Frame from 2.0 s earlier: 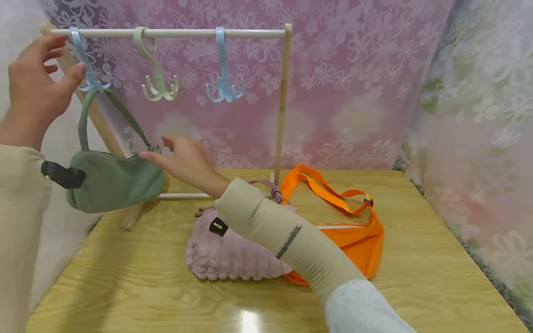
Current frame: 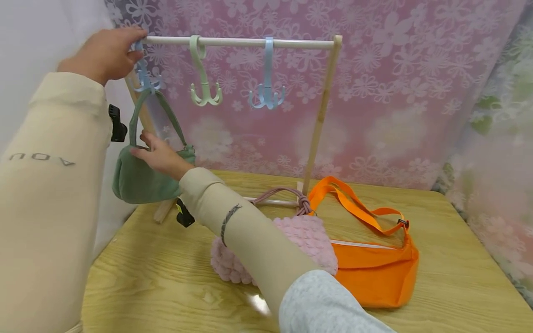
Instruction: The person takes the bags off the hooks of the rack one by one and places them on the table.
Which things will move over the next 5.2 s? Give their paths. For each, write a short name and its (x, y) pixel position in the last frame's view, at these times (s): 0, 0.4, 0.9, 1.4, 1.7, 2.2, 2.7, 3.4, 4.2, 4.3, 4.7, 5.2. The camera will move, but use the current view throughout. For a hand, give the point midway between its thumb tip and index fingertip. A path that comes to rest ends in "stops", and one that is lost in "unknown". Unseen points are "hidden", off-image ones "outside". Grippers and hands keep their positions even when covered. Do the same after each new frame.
green shoulder bag: (151, 177) (152, 178) (170, 179) (178, 174) (175, 172) (179, 158) (175, 144) (182, 139) (201, 152) (203, 153) (210, 161) (208, 169)
left hand: (149, 40) (148, 42) (151, 44) (151, 45) (151, 45) (151, 44) (151, 44) (151, 44) (151, 38) (151, 37) (150, 58) (186, 162)
right hand: (144, 139) (142, 140) (163, 139) (169, 129) (168, 117) (171, 100) (171, 77) (183, 68) (190, 87) (191, 89) (192, 95) (187, 101)

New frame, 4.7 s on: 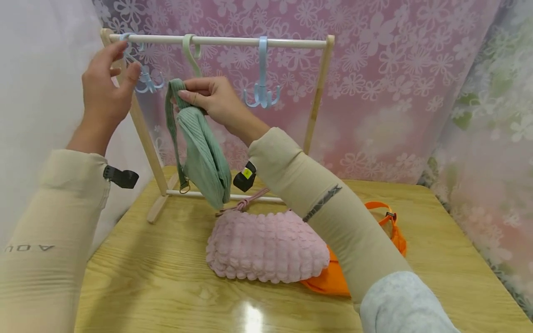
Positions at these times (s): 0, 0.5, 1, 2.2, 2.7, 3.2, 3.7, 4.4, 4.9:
green shoulder bag: (204, 158) (202, 166) (195, 172) (177, 212) (165, 231) (158, 242) (169, 239) (174, 236) (177, 237)
left hand: (141, 56) (179, 161) (183, 178) (123, 141) (110, 138) (139, 146) (163, 170) (173, 188) (177, 190)
right hand: (184, 93) (180, 99) (174, 110) (187, 157) (189, 184) (187, 201) (208, 199) (216, 203) (222, 201)

